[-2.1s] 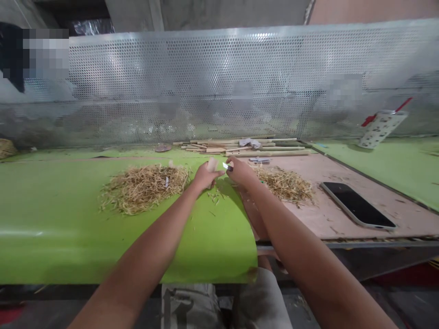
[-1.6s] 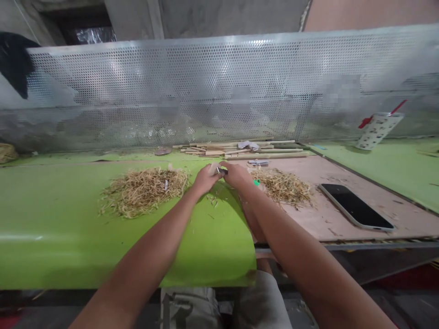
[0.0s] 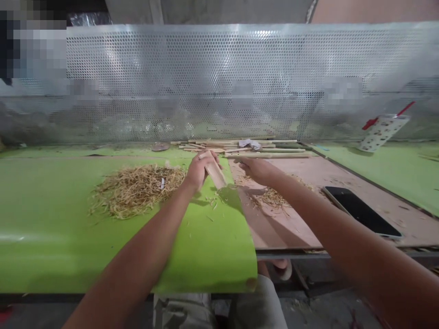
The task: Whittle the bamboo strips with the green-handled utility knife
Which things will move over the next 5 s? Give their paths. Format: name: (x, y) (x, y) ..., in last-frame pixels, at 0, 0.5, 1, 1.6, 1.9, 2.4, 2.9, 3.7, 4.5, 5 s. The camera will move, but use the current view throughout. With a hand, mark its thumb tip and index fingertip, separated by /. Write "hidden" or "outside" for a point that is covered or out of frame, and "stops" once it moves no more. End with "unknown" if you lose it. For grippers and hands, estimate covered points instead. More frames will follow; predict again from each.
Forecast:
green-handled utility knife: (244, 165) (258, 184) (235, 170) (203, 167) (190, 166) (173, 165) (205, 178) (223, 186) (250, 186) (228, 162)
short flat bamboo strip: (215, 173) (207, 165) (222, 170) (201, 162) (189, 165) (167, 169) (202, 181) hidden hidden hidden
left hand: (214, 160)/(214, 157) (209, 134)/(214, 144) (210, 139)/(213, 148) (157, 147)/(162, 156) (205, 181)/(205, 191) (206, 182)/(207, 190) (169, 158)/(171, 166) (169, 155)/(169, 165) (191, 206)/(199, 207) (200, 202)/(204, 208)
right hand: (240, 165)/(237, 162) (252, 184)/(247, 179) (228, 171)/(233, 179) (204, 163)/(205, 166) (198, 156)/(197, 158) (173, 164)/(174, 165) (205, 180)/(208, 185) (225, 191)/(224, 197) (250, 192)/(251, 196) (233, 164)/(231, 165)

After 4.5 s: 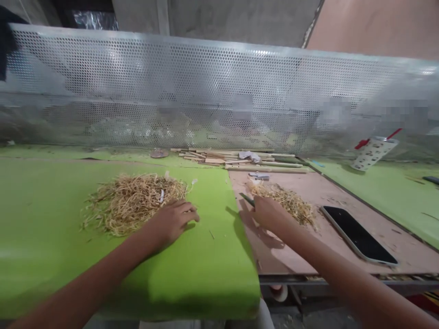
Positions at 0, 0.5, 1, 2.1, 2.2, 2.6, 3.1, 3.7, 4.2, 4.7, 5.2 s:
green-handled utility knife: (252, 202) (230, 175) (237, 176) (242, 214) (240, 218) (236, 224) (236, 220) (234, 229) (234, 226) (231, 224) (236, 224)
short flat bamboo strip: hidden hidden hidden (222, 207) (223, 208) (224, 210) (223, 217) (225, 216) (226, 215) (223, 215) (221, 218)
left hand: (194, 224)/(201, 225) (203, 219)/(206, 225) (234, 261)/(241, 261) (232, 188)/(232, 189) (235, 190)/(235, 191) (234, 194)/(237, 193) (234, 197)/(236, 199) (234, 196)/(236, 202) (235, 197)/(237, 202) (229, 191)/(231, 194) (230, 195)/(233, 198)
right hand: (252, 209)/(252, 213) (235, 178)/(233, 178) (240, 181)/(239, 181) (242, 218)/(240, 216) (241, 223)/(239, 219) (239, 230)/(239, 225) (240, 227)/(238, 220) (236, 235)/(237, 230) (239, 233)/(237, 225) (239, 233)/(231, 224) (241, 230)/(240, 223)

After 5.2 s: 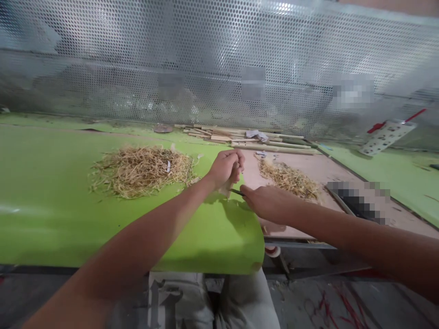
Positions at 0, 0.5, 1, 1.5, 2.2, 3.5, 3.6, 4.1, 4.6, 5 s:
right hand: (245, 198)/(244, 193) (241, 202)/(237, 197) (251, 201)/(248, 198) (241, 204)/(235, 198) (239, 195)/(242, 194) (244, 197)/(239, 193) (243, 196)/(243, 190) (241, 202)/(242, 201) (245, 201)/(244, 198) (240, 201)/(237, 198)

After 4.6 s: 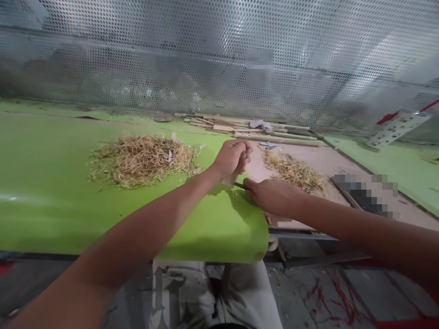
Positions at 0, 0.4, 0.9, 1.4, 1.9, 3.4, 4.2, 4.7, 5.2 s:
left hand: (247, 151)/(249, 155) (246, 152)/(248, 154) (238, 136)/(240, 141) (242, 130)/(241, 147) (246, 132)/(242, 151) (251, 134)/(250, 155) (247, 132)/(245, 152) (255, 144)/(261, 148) (258, 138)/(258, 150)
right hand: (248, 192)/(247, 189) (243, 192)/(240, 189) (246, 192)/(239, 186) (245, 191)/(238, 185) (247, 190)/(245, 186) (248, 189)/(249, 186) (249, 192)/(238, 185) (250, 190)/(255, 190) (246, 191)/(253, 190)

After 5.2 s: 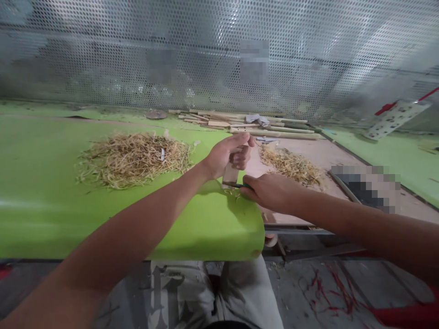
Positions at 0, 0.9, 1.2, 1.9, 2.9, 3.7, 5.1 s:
green-handled utility knife: (241, 186) (244, 185) (243, 185) (238, 185) (247, 153) (256, 134) (201, 157)
short flat bamboo strip: (231, 172) (231, 174) (230, 173) (229, 174) (224, 155) (245, 128) (201, 172)
left hand: (250, 133)/(251, 146) (248, 131)/(245, 152) (245, 131)/(241, 156) (247, 132)/(235, 154) (217, 113)/(224, 122) (238, 152)/(233, 147) (195, 89)/(200, 108)
right hand: (241, 189)/(248, 187) (244, 189)/(245, 184) (242, 189)/(245, 185) (236, 189)/(242, 188) (234, 158)/(242, 166) (246, 133)/(247, 140) (204, 165)/(205, 166)

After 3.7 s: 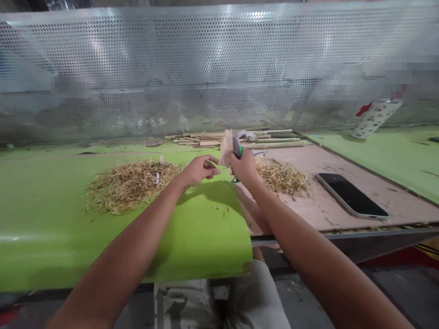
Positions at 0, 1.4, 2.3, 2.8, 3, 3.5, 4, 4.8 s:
green-handled utility knife: (237, 153) (192, 178) (289, 174) (304, 165) (312, 159) (288, 167) (269, 141) (197, 151)
short flat bamboo strip: (227, 149) (193, 191) (285, 188) (298, 176) (306, 171) hidden hidden hidden
small heap of bamboo shavings: (281, 177) (281, 177) (266, 178) (271, 176) (277, 178) (275, 174) (257, 146) (156, 168)
left hand: (222, 171)/(219, 165) (177, 127)/(183, 139) (199, 138)/(202, 155) (231, 156)/(232, 158) (254, 157)/(251, 153) (278, 160)/(273, 154) (256, 132)/(256, 127) (167, 153)/(166, 153)
right hand: (228, 152)/(231, 159) (195, 184)/(197, 185) (284, 181)/(289, 187) (299, 171)/(304, 174) (307, 167)/(311, 168) (282, 168)/(285, 174) (257, 140)/(258, 150) (201, 161)/(201, 157)

